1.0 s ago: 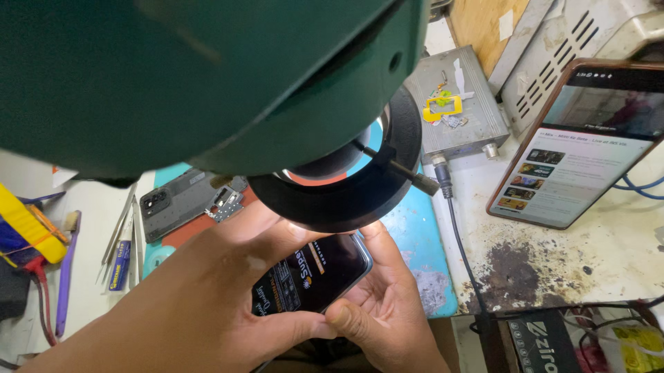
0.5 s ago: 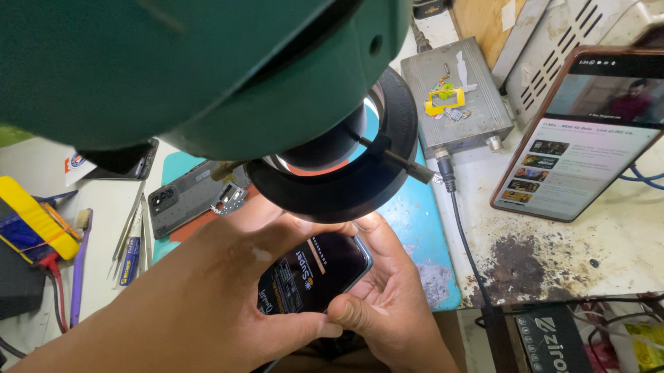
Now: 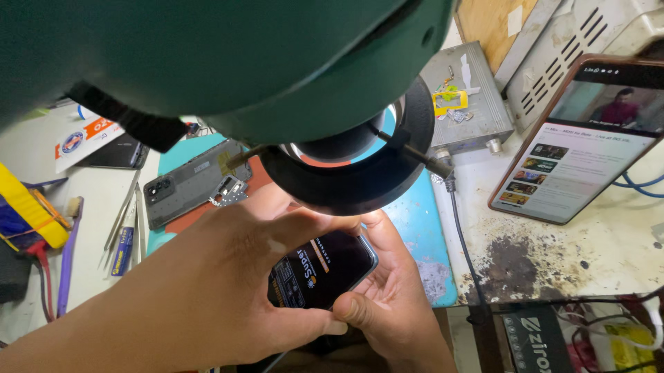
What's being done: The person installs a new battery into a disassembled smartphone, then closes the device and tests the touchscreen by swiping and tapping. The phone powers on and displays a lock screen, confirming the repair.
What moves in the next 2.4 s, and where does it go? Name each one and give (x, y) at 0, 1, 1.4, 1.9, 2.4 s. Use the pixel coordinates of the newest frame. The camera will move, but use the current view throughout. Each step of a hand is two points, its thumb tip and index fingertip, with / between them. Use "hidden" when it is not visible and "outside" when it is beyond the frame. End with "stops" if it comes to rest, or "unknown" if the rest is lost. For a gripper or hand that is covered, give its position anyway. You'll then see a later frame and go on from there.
black smartphone with printed screen film: (294, 290) (294, 302) (295, 297) (305, 280) (272, 285)
left hand: (329, 320)/(359, 210) (330, 326)/(356, 228) (327, 332)/(356, 240) (314, 353)/(316, 218) (261, 340)/(266, 223)
right hand: (343, 303)/(334, 204) (346, 316)/(325, 213) (346, 307)/(341, 211) (346, 301)/(357, 191) (334, 330)/(320, 210)

